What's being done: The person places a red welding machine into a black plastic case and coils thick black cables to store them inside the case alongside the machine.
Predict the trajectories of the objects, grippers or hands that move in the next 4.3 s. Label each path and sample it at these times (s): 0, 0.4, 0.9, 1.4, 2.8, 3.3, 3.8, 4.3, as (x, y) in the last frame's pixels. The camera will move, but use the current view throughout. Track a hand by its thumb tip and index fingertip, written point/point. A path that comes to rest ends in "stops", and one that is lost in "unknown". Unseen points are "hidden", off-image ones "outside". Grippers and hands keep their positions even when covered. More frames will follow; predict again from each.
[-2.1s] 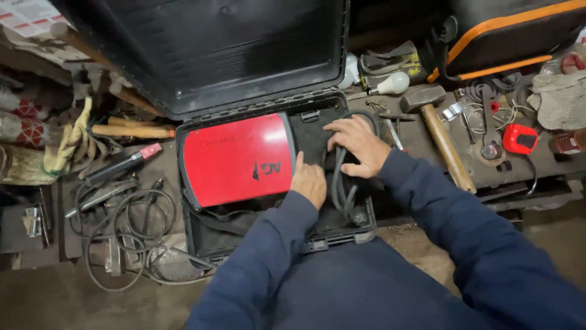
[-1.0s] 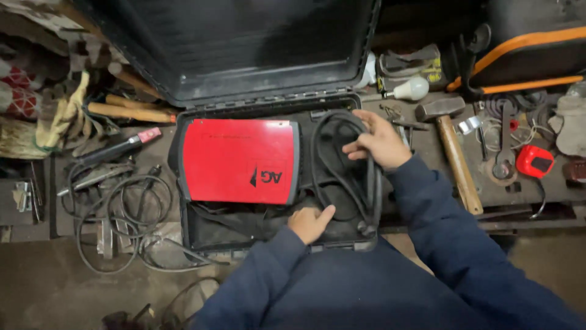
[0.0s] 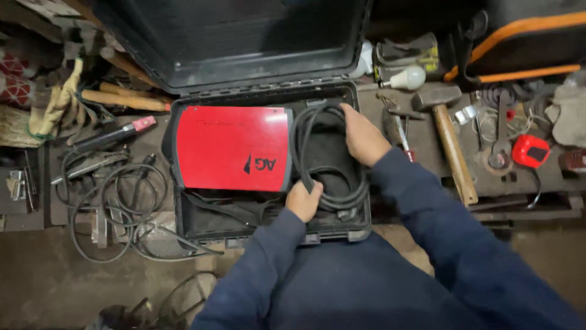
thick black power cord: (330, 158) (323, 165) (336, 169) (325, 154) (310, 154) (310, 154) hidden hidden
black cable with red-tipped electrode holder: (108, 139) (108, 139) (108, 139) (108, 139) (108, 139) (108, 139) (104, 156) (80, 178)
left hand: (322, 187)/(319, 194) (312, 181)/(304, 190) (313, 160)/(302, 158) (343, 207)/(311, 167) (309, 198)/(303, 177) (181, 247)/(173, 243) (53, 304)/(45, 305) (38, 201)/(42, 196)
right hand: (347, 133)/(345, 107) (333, 125)/(323, 99) (308, 134)/(306, 107) (349, 198)/(338, 136) (332, 156)/(339, 125) (202, 228)/(191, 214) (108, 161)/(100, 153) (82, 183)/(78, 175)

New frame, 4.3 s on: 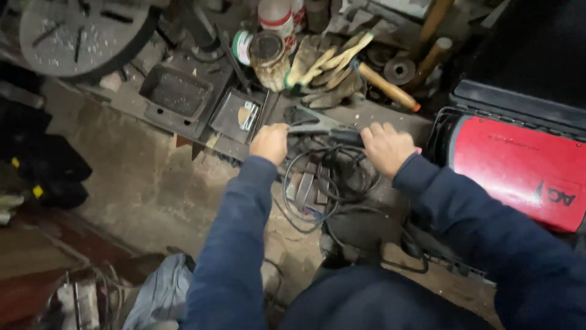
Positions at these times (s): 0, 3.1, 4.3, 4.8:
black cable with metal ground clamp: (316, 165) hidden outside outside
black cable with red-tipped electrode holder: (353, 139) outside stops

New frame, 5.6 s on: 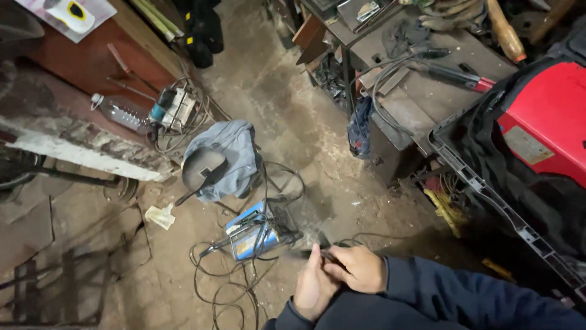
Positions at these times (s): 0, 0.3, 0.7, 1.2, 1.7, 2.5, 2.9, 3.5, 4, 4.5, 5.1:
black cable with metal ground clamp: (316, 252) (288, 246) (182, 270) (328, 224) (247, 232) (260, 225) (262, 228) (334, 220) (302, 218) (404, 228) outside
left hand: (316, 247)/(337, 249) (277, 255)/(285, 247) (148, 241)/(142, 243) (291, 217)/(300, 225) (222, 229)/(224, 248) (249, 228)/(249, 239) (227, 236)/(227, 250) (317, 218)/(323, 221) (286, 217)/(288, 222) (398, 242)/(390, 234) outside
right hand: (327, 267)/(327, 255) (336, 273)/(345, 269) (379, 238)/(387, 244) (328, 257)/(329, 263) (377, 272)/(376, 267) (367, 286)/(375, 283) (356, 214)/(360, 220) (362, 269)/(371, 265) (367, 227)/(368, 230) (463, 244)/(486, 213) (579, 268)/(577, 247)

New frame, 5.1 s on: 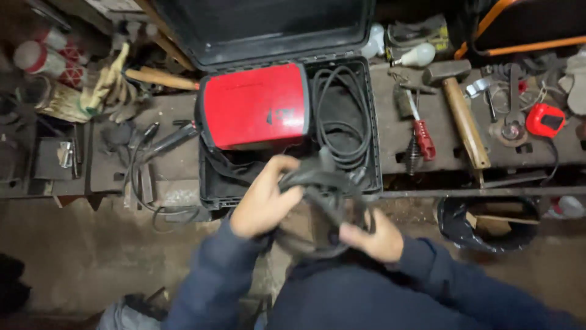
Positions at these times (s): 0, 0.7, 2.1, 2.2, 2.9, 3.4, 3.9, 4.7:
black cable with metal ground clamp: (325, 204) (354, 128) (358, 115) (363, 116) (361, 122) stops
black cable with red-tipped electrode holder: (157, 151) (157, 151) (157, 151) (157, 151) (157, 151) (168, 155) (194, 154) (219, 239)
left hand: (302, 190)/(300, 169) (364, 91)/(359, 81) (363, 132)/(343, 91) (363, 131)/(345, 90) (352, 156)/(335, 123) (153, 177)/(146, 180) (146, 167)/(140, 167) (182, 293)/(192, 301)
right hand: (351, 234)/(344, 201) (359, 149)/(389, 119) (350, 150)/(378, 113) (345, 159)/(375, 116) (351, 159)/(373, 116) (243, 181)/(240, 148) (184, 131)/(184, 128) (75, 264)/(71, 273)

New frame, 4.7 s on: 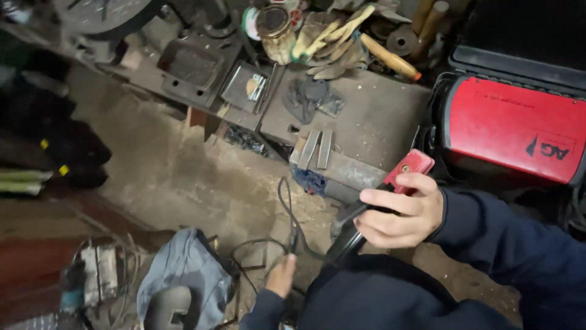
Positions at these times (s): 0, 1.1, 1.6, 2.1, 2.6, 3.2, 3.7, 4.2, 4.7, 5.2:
black cable with red-tipped electrode holder: (353, 229) outside outside outside outside (337, 318) outside (468, 299) (456, 207) (464, 203)
left hand: (289, 259)/(290, 270) outside outside outside outside outside outside (520, 294)/(501, 290) (423, 181)/(426, 182) (441, 196)/(438, 173)
right hand: (368, 217)/(362, 224) (392, 327)/(393, 318) outside outside outside outside outside (531, 298)/(474, 286) (527, 214)/(523, 221) (489, 244)/(493, 230)

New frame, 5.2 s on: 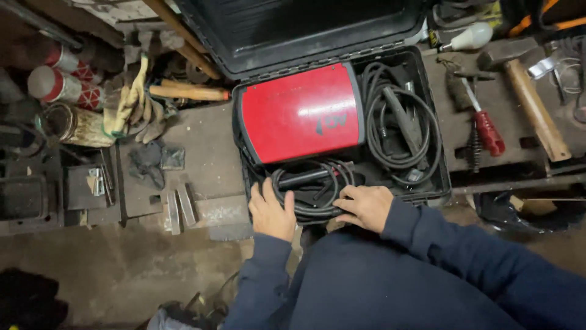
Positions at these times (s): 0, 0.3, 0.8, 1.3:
black cable with red-tipped electrode holder: (311, 188) (314, 189) (321, 179) (311, 182)
left hand: (290, 193)/(272, 176) (301, 210)/(297, 193) (303, 210)/(303, 205) (289, 208)/(286, 205)
right hand: (340, 218)/(338, 202) (349, 214)/(346, 195) (347, 201)/(359, 195) outside

